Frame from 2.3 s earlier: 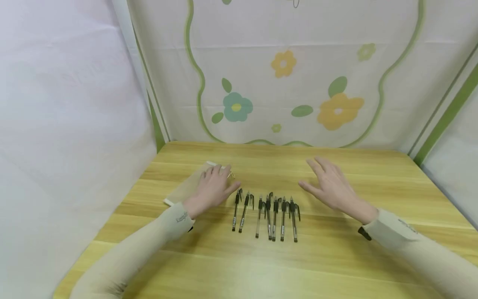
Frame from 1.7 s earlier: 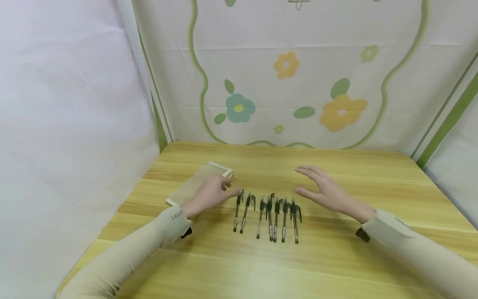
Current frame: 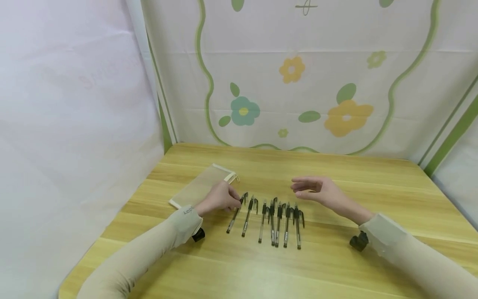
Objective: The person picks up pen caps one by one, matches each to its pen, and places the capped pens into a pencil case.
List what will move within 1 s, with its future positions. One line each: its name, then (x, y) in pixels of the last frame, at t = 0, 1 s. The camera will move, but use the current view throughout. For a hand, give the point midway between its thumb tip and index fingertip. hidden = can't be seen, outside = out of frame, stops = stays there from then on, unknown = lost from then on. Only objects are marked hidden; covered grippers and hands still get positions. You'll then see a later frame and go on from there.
right hand: (297, 189) (267, 185)

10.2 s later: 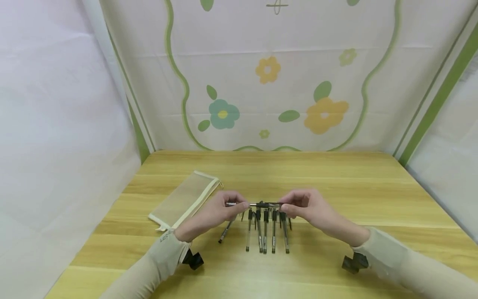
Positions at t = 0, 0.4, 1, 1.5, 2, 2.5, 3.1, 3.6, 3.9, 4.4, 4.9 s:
black gel pen with clear barrel: (249, 205) (250, 204) (251, 206) (251, 206) (251, 207) (251, 208) (242, 201) (229, 202) (230, 205) stops
clear pen cap with black clip: (273, 204) (273, 203) (274, 206) (274, 206) (273, 208) (272, 208) (259, 193) (241, 187) (242, 190) (240, 193) (241, 195)
left hand: (248, 209) (248, 209) (249, 211) (249, 211) (250, 212) (250, 213) (235, 207) (221, 219) (219, 225) (217, 228) (217, 228)
right hand: (282, 209) (282, 207) (282, 210) (282, 210) (281, 212) (281, 213) (266, 191) (246, 184) (246, 187) stops

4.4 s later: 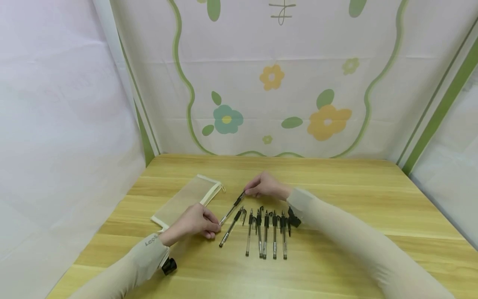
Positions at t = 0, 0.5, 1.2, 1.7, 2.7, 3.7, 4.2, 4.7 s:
clear pen cap with black clip: (242, 196) (243, 199) (245, 213) stops
left hand: (219, 231) (219, 231) (230, 216) (233, 221) (231, 229) (229, 234) stops
right hand: (245, 194) (247, 193) (253, 188) (262, 191) (267, 196) (273, 199) stops

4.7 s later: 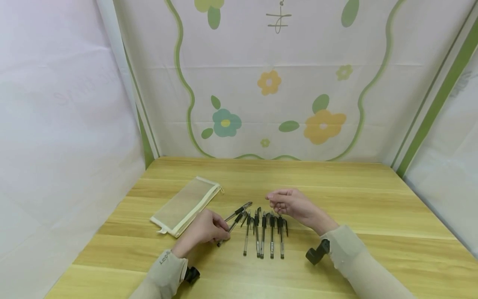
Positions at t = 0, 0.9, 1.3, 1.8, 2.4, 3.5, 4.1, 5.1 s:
black gel pen with clear barrel: (232, 227) (226, 223) (224, 214) (223, 207) (223, 207) (223, 208) (223, 207) (227, 210)
clear pen cap with black clip: (244, 218) (244, 218) (244, 218) (244, 219) (244, 219) (243, 218) (246, 197) (268, 186)
left hand: (228, 236) (225, 230) (220, 220) (218, 216) (218, 215) (218, 216) (218, 216) (223, 218)
right hand: (268, 201) (268, 203) (258, 209) (246, 213) (243, 213) (243, 218) (248, 197) (273, 187)

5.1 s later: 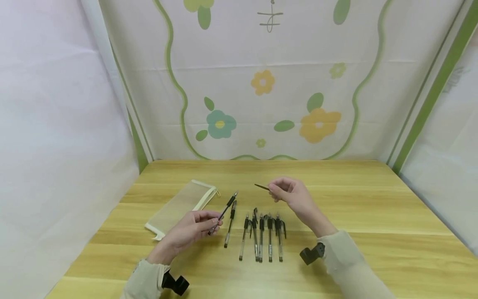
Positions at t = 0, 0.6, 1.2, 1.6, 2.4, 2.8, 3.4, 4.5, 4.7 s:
black gel pen with clear barrel: (223, 213) (229, 214) (231, 216) (233, 216) (234, 219) (235, 220) (236, 221) (232, 215) (232, 215)
clear pen cap with black clip: (264, 188) (261, 196) (262, 197) (262, 198) (258, 201) (256, 205) (255, 207) (250, 205) (250, 205)
left hand: (219, 222) (223, 223) (225, 225) (225, 226) (227, 229) (227, 229) (228, 229) (223, 223) (223, 223)
right hand: (269, 189) (267, 194) (267, 194) (267, 194) (264, 197) (262, 200) (259, 202) (256, 201) (255, 202)

